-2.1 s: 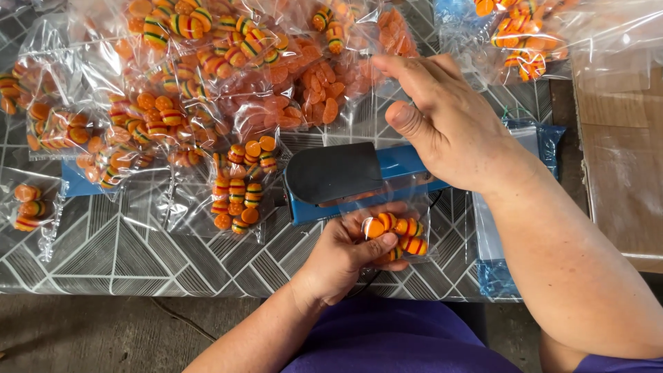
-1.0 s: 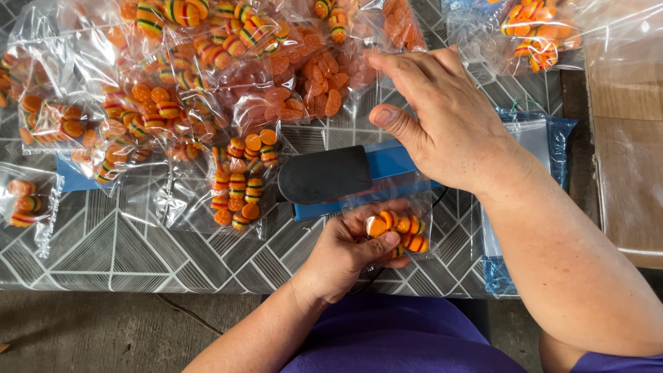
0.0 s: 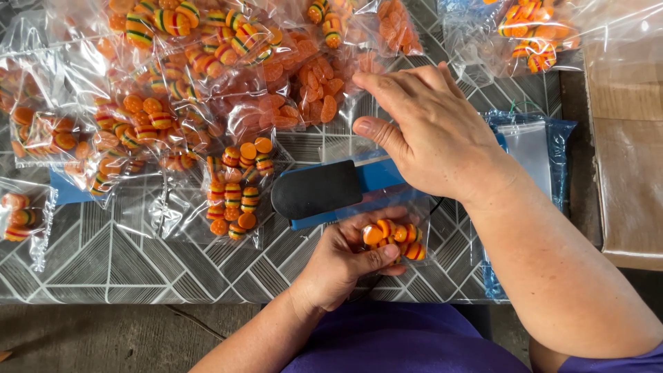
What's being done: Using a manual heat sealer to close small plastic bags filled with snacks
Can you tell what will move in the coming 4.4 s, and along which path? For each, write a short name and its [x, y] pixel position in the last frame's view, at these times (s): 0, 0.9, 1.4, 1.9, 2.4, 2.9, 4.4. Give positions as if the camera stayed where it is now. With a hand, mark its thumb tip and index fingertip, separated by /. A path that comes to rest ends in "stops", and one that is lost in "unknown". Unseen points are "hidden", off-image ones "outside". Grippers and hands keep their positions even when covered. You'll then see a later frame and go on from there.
blue heat sealer with black-tipped lever: [383, 178] [386, 179] [383, 179] [385, 179] [409, 178] [402, 175] [402, 175]
right hand: [360, 130]/[357, 77] [358, 134]/[352, 88] [361, 133]/[352, 90] [363, 128]/[351, 92] [403, 106]/[398, 75] [416, 236]/[404, 191] [435, 222]/[427, 176]

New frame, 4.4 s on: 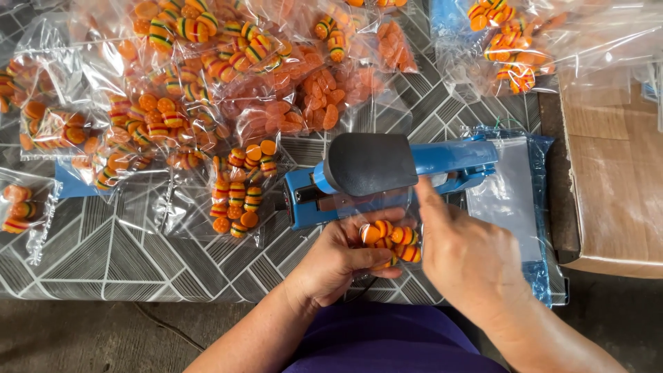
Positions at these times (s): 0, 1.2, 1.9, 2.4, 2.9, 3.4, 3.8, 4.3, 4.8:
small clear bag of burger gummies: [390, 237] [398, 248] [390, 243] [379, 239] [377, 240] [396, 243] stops
left hand: [391, 257]/[402, 213] [388, 239]/[398, 217] [393, 257]/[394, 217] [399, 254]/[395, 228] [398, 259]/[393, 234] [394, 258]/[396, 222] [398, 260]/[398, 223] [387, 262]/[384, 225] [371, 263]/[342, 208]
right hand: [427, 219]/[420, 177] [425, 227]/[396, 213] [421, 228]/[403, 191] [395, 232]/[373, 200] [395, 230]/[371, 199] [452, 217]/[427, 175] [456, 215]/[438, 183] [428, 233]/[405, 223] [409, 234]/[392, 217]

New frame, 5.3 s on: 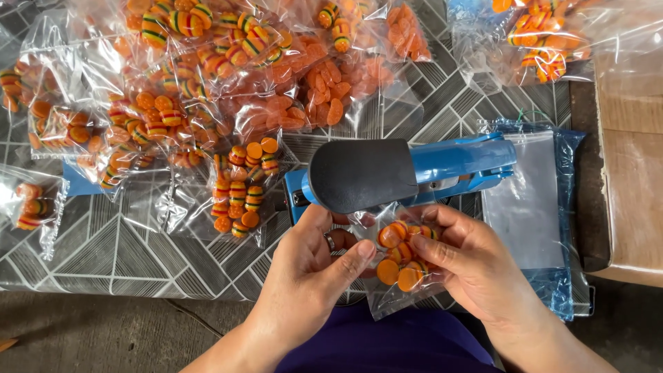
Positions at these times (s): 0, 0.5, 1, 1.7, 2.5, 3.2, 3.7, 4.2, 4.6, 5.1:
small clear bag of burger gummies: [404, 254] [399, 256] [396, 255] [387, 264] outside [330, 7] stops
small clear bag of burger gummies: [508, 4] [508, 4] [508, 4] [508, 4] [508, 4] outside [602, 155] [431, 275] [411, 284] [413, 290]
left hand: [368, 245]/[367, 221] [379, 237]/[378, 204] [388, 234]/[395, 236] [368, 246]/[350, 196] outside [200, 218]/[175, 188] outside/[400, 267] [441, 334]/[442, 258] [392, 276]/[407, 262] [374, 268]/[390, 253]
right hand: [418, 239]/[400, 220] [416, 241]/[400, 220] [415, 241]/[400, 221] [398, 261]/[388, 232] [538, 244]/[526, 216] outside outside [447, 260]/[461, 226] [413, 264]/[421, 268] [446, 249]/[440, 246]

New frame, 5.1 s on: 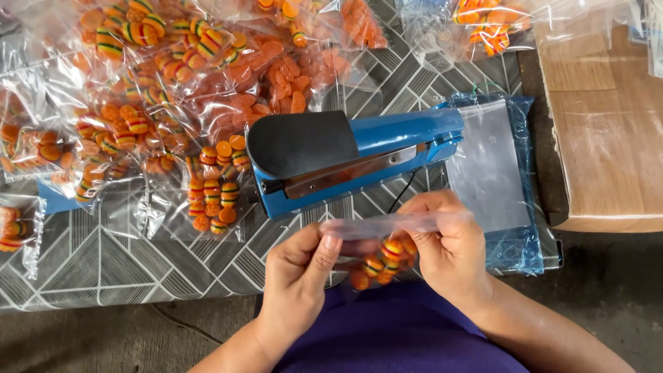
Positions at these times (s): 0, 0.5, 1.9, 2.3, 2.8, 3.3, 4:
blue heat sealer with black-tipped lever: [357, 151] [357, 151] [357, 151] [357, 151] [345, 156] [342, 161] [346, 166]
small clear bag of burger gummies: [383, 259] [376, 274] [335, 222] [364, 219] [359, 218] [357, 217] [354, 215]
left hand: [342, 240]/[358, 227] [367, 261]/[394, 253] [365, 236]/[361, 224] [362, 234]/[364, 193] stops
right hand: [408, 215]/[404, 214] [382, 223]/[376, 224] [327, 264]/[303, 192] [485, 127]/[436, 98] [327, 80]/[310, 42] [310, 101]/[306, 54] [301, 112]/[302, 72]

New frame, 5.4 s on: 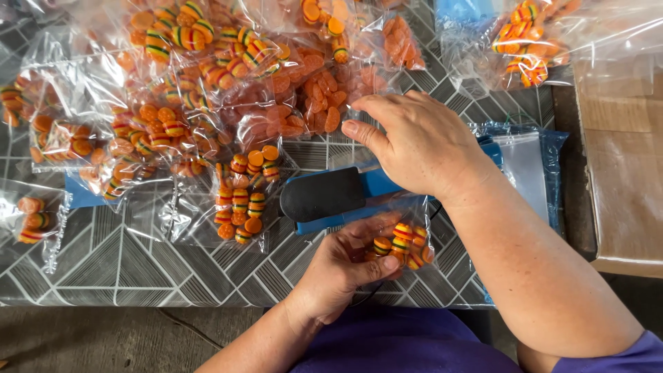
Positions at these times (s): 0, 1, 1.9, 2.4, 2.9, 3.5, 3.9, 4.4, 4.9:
blue heat sealer with black-tipped lever: [384, 188] [398, 178] stops
small clear bag of burger gummies: [401, 243] [393, 244] [379, 246] [397, 244] [367, 256] [401, 251] [363, 259] [406, 254] [411, 256]
left hand: [398, 262]/[404, 218] [394, 271]/[397, 219] [394, 275]/[399, 233] [395, 274]/[401, 222] [392, 279]/[394, 241] [398, 281]/[400, 221] [393, 286]/[393, 237] [401, 287]/[404, 221] [395, 283]/[383, 212]
right hand: [348, 128]/[355, 106] [415, 234]/[399, 196] [401, 237]/[363, 197] [453, 216]/[438, 177] [390, 232]/[366, 206] [452, 214]/[436, 180] [385, 236]/[357, 204] [462, 215]/[449, 183] [459, 229]/[406, 225]

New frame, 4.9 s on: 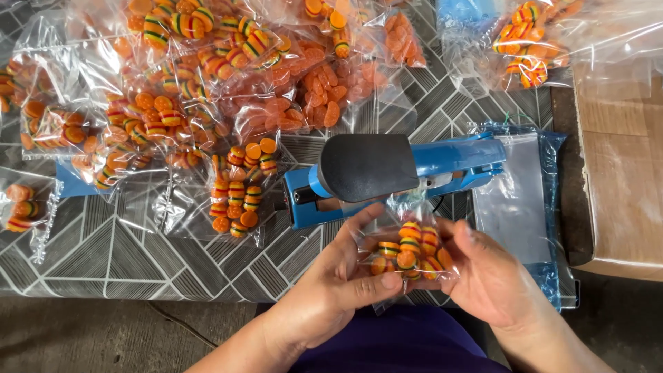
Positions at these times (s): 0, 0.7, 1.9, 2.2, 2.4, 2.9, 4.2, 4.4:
small clear bag of burger gummies: [410, 252] [410, 258] [411, 262] [412, 264] [414, 264] [349, 275] outside outside
small clear bag of burger gummies: [520, 31] [520, 31] [520, 31] [520, 31] [520, 31] [520, 31] [578, 78] [572, 189]
left hand: [394, 278]/[383, 207] [369, 257]/[350, 202] [385, 244]/[384, 225] [385, 239]/[375, 265] [390, 240]/[381, 263] [329, 261]/[319, 201] [370, 338]/[381, 293] [410, 321]/[414, 253]
right hand: [459, 225]/[405, 222] [434, 245]/[412, 210] [437, 245]/[410, 209] [433, 248]/[410, 211] [435, 246]/[411, 210] [408, 279]/[392, 222] [650, 42]/[652, 41] outside

